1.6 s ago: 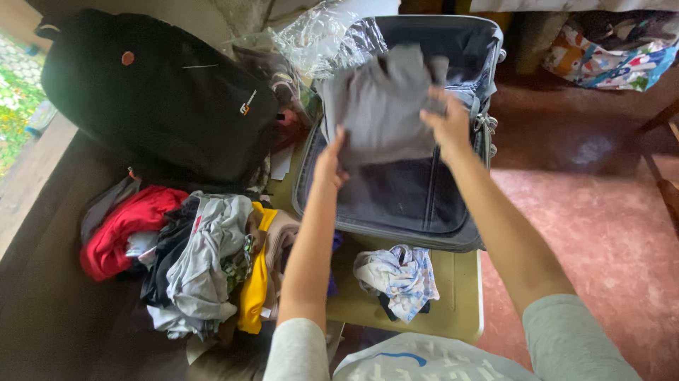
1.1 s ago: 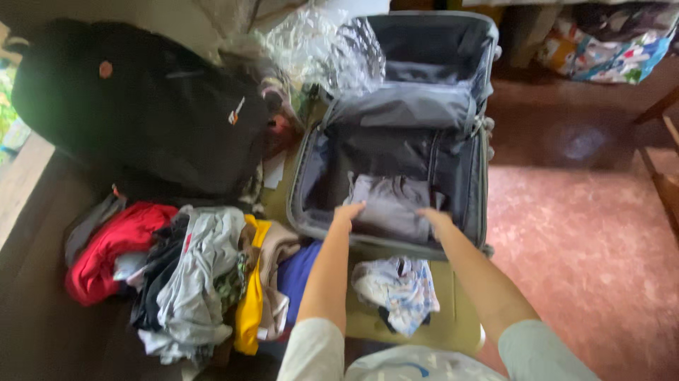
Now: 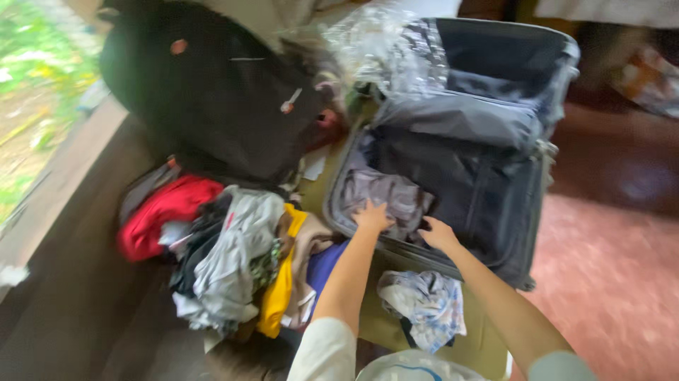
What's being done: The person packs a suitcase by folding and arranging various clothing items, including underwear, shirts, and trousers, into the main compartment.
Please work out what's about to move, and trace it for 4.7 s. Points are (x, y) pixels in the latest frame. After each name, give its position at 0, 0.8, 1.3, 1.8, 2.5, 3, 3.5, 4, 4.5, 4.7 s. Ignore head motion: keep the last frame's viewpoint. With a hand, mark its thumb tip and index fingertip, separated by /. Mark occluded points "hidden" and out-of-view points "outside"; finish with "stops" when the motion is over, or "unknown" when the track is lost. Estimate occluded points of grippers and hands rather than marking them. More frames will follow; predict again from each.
folded gray garment: (384, 199) (388, 221) stops
light gray polka-dot shirt: (236, 249) (249, 241) (299, 239) (487, 238) (482, 210) (477, 215) (476, 186) (501, 233) (441, 159) (443, 123)
left hand: (394, 223)/(384, 202) (249, 240)/(242, 242) (258, 246)/(239, 233) (358, 209)/(323, 177) (366, 174)/(376, 154) (373, 135)/(396, 139) (341, 92)/(345, 97) (430, 129)/(437, 91) (434, 92)/(404, 98) (409, 68)/(389, 66)
right hand: (420, 235)/(427, 217) (325, 261)/(323, 245) (342, 205)/(360, 193) (495, 195)/(509, 149) (644, 155)/(651, 130) (619, 165)/(602, 160) outside (577, 127)/(602, 101) (490, 167)/(488, 125) (533, 103)/(538, 90)

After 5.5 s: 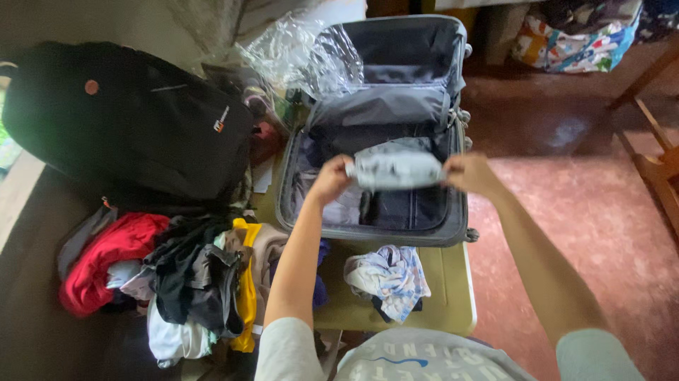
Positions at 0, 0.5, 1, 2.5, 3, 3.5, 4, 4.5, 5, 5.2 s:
light gray polka-dot shirt: (396, 167) (402, 177) (402, 170) (311, 186) (289, 233) stops
black underwear: (180, 265) (180, 265) (180, 265) (180, 265) (180, 265) (190, 238) (309, 191) (378, 277) (334, 301) (334, 301)
dark gray underwear: (212, 284) (212, 284) (212, 284) (212, 284) (212, 284) (212, 284) (212, 284) (212, 284) (176, 294) (287, 249)
left hand: (354, 177)/(354, 167) (365, 170)/(355, 166) (393, 178)/(388, 179) (338, 208)/(325, 192) (240, 203)/(240, 205) (161, 228)/(153, 224) (266, 156)/(261, 157) (299, 217)/(295, 211) (190, 255)/(187, 256) (317, 233)/(296, 231)
right hand: (442, 179)/(442, 175) (431, 177)/(446, 154) (415, 184)/(431, 189) (353, 225)/(347, 220) (339, 206)/(335, 201) (310, 216)/(305, 213) (359, 175)/(360, 169) (390, 249)/(380, 242) (334, 255)/(318, 229) (333, 248)/(317, 212)

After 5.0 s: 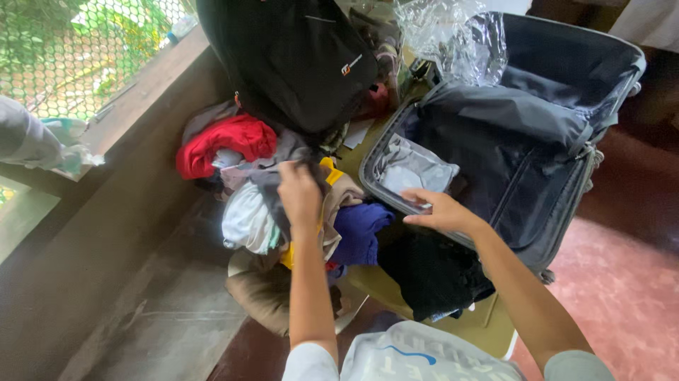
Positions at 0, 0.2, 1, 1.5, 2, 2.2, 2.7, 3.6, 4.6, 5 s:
dark gray underwear: (284, 185) (387, 191) (450, 275) stops
white and mint green shirt: (249, 219) (249, 219) (260, 201) (269, 179) (421, 161) (502, 154) (523, 116) (467, 197) (498, 151) (596, 173)
left hand: (301, 163)/(297, 163) (423, 188)/(403, 179) (258, 178)/(253, 179) (231, 148)/(239, 154) (411, 114)/(408, 99) (422, 92)/(438, 77) (415, 74)/(420, 64) (460, 136)/(475, 136) (370, 59)/(372, 53) (414, 69)/(395, 34)
right hand: (409, 222)/(403, 195) (414, 214)/(416, 177) (446, 279)/(436, 260) (412, 207)/(408, 199) (417, 150)/(421, 122) (532, 96)/(542, 73) (598, 146)/(607, 120) (561, 141)/(528, 150) outside outside

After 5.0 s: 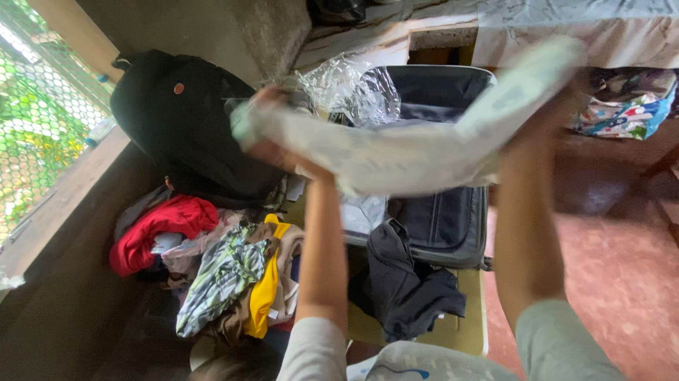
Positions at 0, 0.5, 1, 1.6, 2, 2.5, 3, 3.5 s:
white and mint green shirt: (408, 148) (400, 162) (389, 205) (392, 231) (380, 227) (373, 140) (364, 167) (359, 168)
left hand: (295, 116)/(273, 96) (386, 105)/(355, 97) (358, 210)/(334, 177) (366, 235)/(348, 220) (359, 252)/(366, 239) (351, 165)/(360, 156) (383, 190)/(378, 181) (378, 192)/(371, 168)
right hand: (550, 78)/(545, 59) (421, 154)/(412, 130) (438, 213)/(429, 207) (433, 241)/(436, 229) (403, 266)/(383, 223) (400, 166)/(382, 150) (368, 201)/(366, 186) (375, 180)/(378, 189)

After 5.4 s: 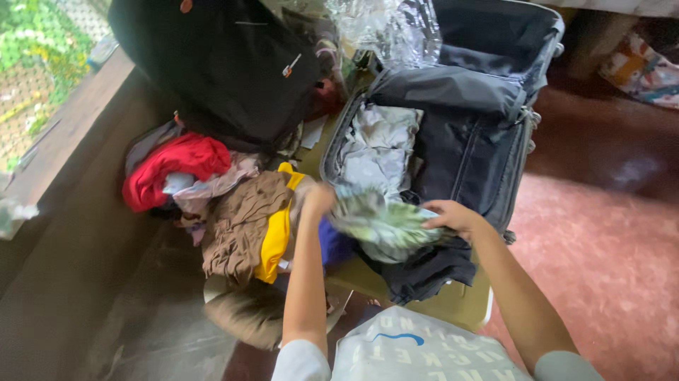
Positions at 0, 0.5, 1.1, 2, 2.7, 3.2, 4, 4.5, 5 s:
green leaf-patterned shorts: (384, 222) (430, 216) (436, 190) (450, 164) (456, 177) (445, 171) (450, 165) (473, 170) (464, 160)
left hand: (333, 187)/(332, 188) (458, 191)/(459, 164) (390, 153)/(398, 133) (425, 144)/(435, 101) (412, 128)/(411, 133) (408, 157)/(407, 160) (439, 161)/(415, 138) (474, 178)/(478, 150) (472, 187)/(472, 163)
right hand: (424, 226)/(418, 214) (478, 181)/(455, 163) (487, 183)/(480, 160) (467, 152)/(491, 104) (493, 142)/(491, 140) (464, 196)/(468, 170) (439, 210)/(444, 207) (451, 216)/(456, 216) (463, 208)/(467, 184)

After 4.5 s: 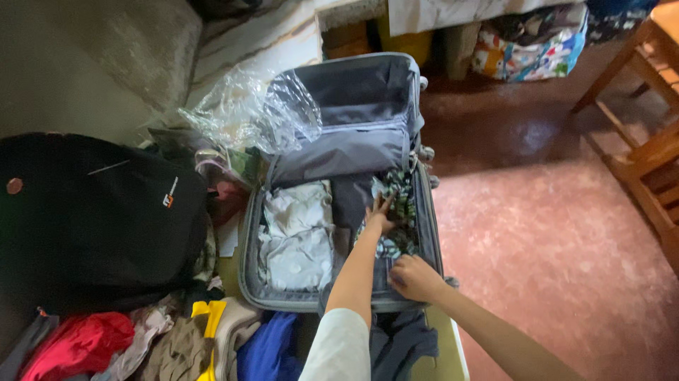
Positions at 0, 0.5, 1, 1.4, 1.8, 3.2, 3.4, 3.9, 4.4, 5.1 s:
green leaf-patterned shorts: (393, 212) (379, 211) (388, 216) stops
brown garment: (178, 355) (178, 355) (178, 355) outside outside (321, 226) (334, 199) (321, 277) (343, 256) (325, 273)
left hand: (398, 217)/(388, 188) (399, 231)/(389, 207) (255, 300)/(206, 290) (208, 363)/(182, 363) (111, 379)/(118, 357) (181, 256)/(175, 244) (115, 229)/(112, 212) (289, 257)/(300, 243) (271, 249)/(285, 233) (286, 250)/(303, 232)
right hand: (391, 282)/(396, 280) (399, 268)/(391, 243) (333, 291)/(334, 261) (318, 302)/(320, 278) (302, 300)/(300, 284) (486, 129)/(462, 127) (503, 129)/(485, 105) (425, 330)/(428, 315) (389, 211)/(377, 207) (380, 228)/(381, 242)

